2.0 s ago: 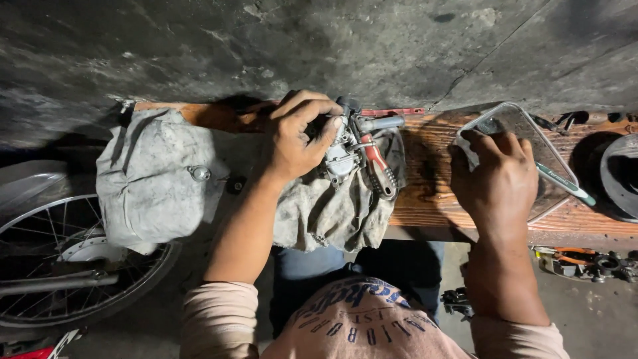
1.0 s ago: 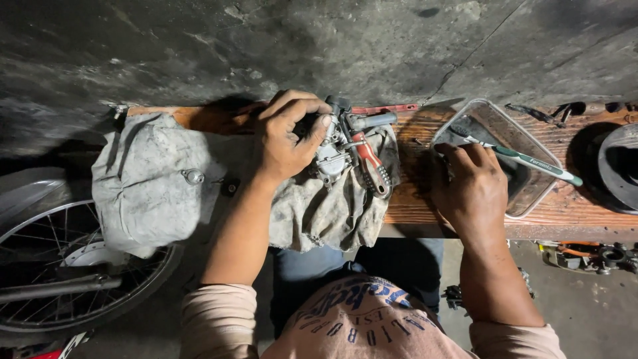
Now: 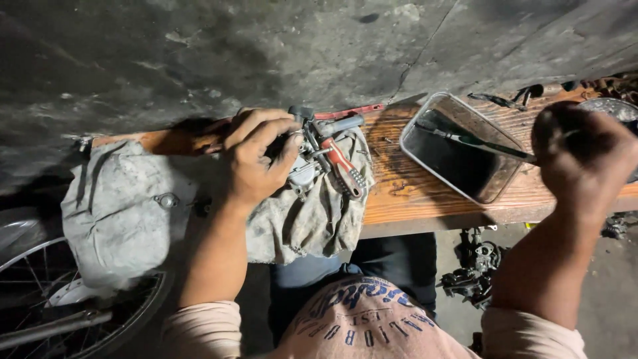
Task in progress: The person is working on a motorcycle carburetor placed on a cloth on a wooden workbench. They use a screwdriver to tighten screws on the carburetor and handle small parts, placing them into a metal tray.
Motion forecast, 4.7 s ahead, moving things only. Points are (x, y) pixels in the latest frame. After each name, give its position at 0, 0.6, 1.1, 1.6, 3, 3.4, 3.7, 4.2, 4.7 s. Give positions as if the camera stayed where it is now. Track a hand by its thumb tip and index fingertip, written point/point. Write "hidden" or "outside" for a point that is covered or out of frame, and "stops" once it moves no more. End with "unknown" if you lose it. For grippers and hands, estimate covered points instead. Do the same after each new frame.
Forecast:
left hand: (297, 131)/(298, 125) (306, 124)/(306, 120) (309, 126)/(308, 122) (311, 126)/(310, 121) (295, 129)/(299, 125) (296, 134)/(299, 130) (295, 136)/(296, 133) (280, 130)/(287, 127) (278, 129)/(284, 126)
right hand: (543, 115)/(548, 120) (534, 92)/(551, 89) (530, 94)/(542, 92) (529, 104)/(542, 99) (417, 134)/(419, 138) (355, 134)/(352, 126) (341, 139)/(333, 131) (314, 137)/(313, 130) (293, 139)/(295, 134)

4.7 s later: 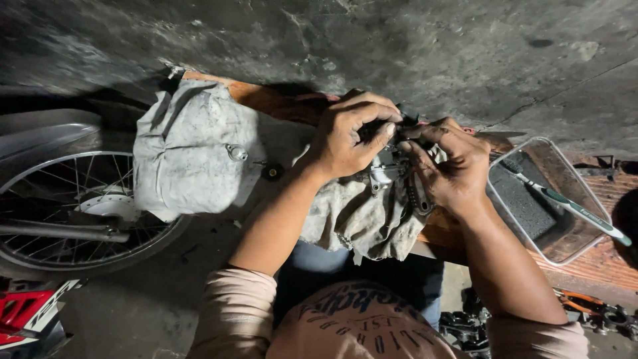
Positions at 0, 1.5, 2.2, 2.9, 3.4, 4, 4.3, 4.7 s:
red and black screwdriver: (416, 189) hidden hidden hidden (419, 183) (508, 135) (548, 79) (504, 84)
left hand: (393, 124)/(400, 123) (395, 124)/(402, 124) (397, 124)/(404, 125) (398, 125)/(403, 125) (396, 127)/(401, 125) (394, 125)/(400, 122) (438, 139)/(453, 94) (432, 142)/(438, 80)
right hand: (401, 138)/(406, 134) (399, 149)/(403, 140) (398, 145)/(403, 143) (395, 146)/(407, 142) (409, 211)/(432, 179) (512, 145)/(532, 111) (563, 87)/(607, 26) (491, 103)/(521, 34)

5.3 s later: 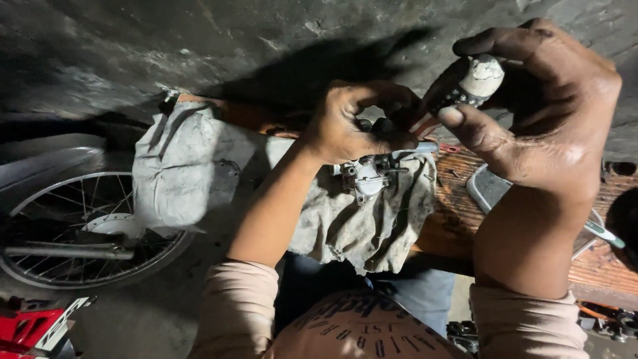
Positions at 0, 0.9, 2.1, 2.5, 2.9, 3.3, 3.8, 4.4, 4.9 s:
red and black screwdriver: (457, 92) (455, 96) (455, 91) (454, 94) (455, 106) (457, 105) (449, 99) (440, 110) (447, 110)
left hand: (411, 146)/(412, 102) (413, 149)/(411, 108) (413, 147)/(412, 105) (411, 148)/(413, 107) (410, 153)/(417, 103) (417, 148)/(418, 117) (407, 143)/(415, 94) (393, 147)/(410, 107) (410, 149)/(414, 119)
right hand: (439, 107)/(467, 50) (441, 114)/(466, 55) (439, 111)/(465, 53) (434, 111)/(460, 53) (429, 143)/(485, 70) (456, 125)/(463, 41) (439, 122)/(460, 56) (449, 124)/(444, 56) (465, 129)/(451, 60)

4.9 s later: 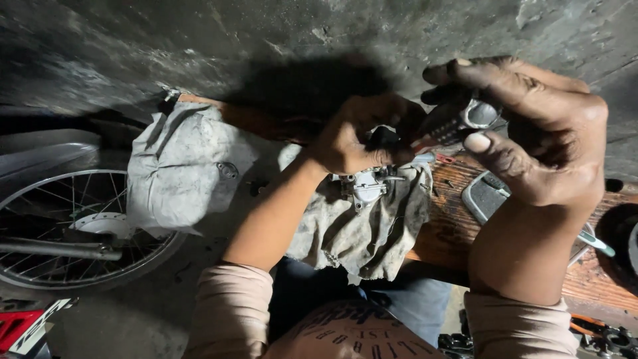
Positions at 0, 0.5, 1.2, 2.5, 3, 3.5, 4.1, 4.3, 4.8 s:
left hand: (412, 157)/(417, 128) (410, 156)/(416, 129) (411, 164)/(423, 121) (413, 170)/(422, 119) (404, 151)/(422, 122) (408, 155)/(422, 116) (414, 167)/(415, 122) (407, 156)/(419, 130) (414, 171)/(415, 125)
right hand: (469, 138)/(456, 72) (468, 138)/(456, 65) (470, 137)/(456, 67) (461, 148)/(453, 66) (457, 132)/(464, 73) (471, 123)/(463, 66) (481, 142)/(462, 67) (478, 133)/(456, 78) (443, 136)/(448, 80)

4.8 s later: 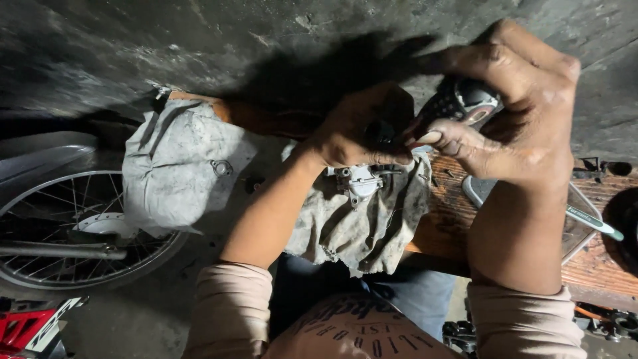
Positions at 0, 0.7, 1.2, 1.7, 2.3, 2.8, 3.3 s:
red and black screwdriver: (454, 108) (447, 113) (442, 110) (435, 112) (435, 106) (427, 112) (421, 109)
left hand: (407, 163)/(408, 114) (404, 170)/(417, 115) (383, 148)/(410, 129) (401, 164)/(413, 124) (391, 161)/(412, 128) (395, 164)/(412, 128) (390, 159)/(410, 132)
right hand: (432, 127)/(438, 66) (427, 135)/(447, 70) (446, 123)/(453, 64) (444, 141)/(436, 64) (436, 133)/(445, 71) (430, 128)/(434, 82) (422, 130)/(435, 68)

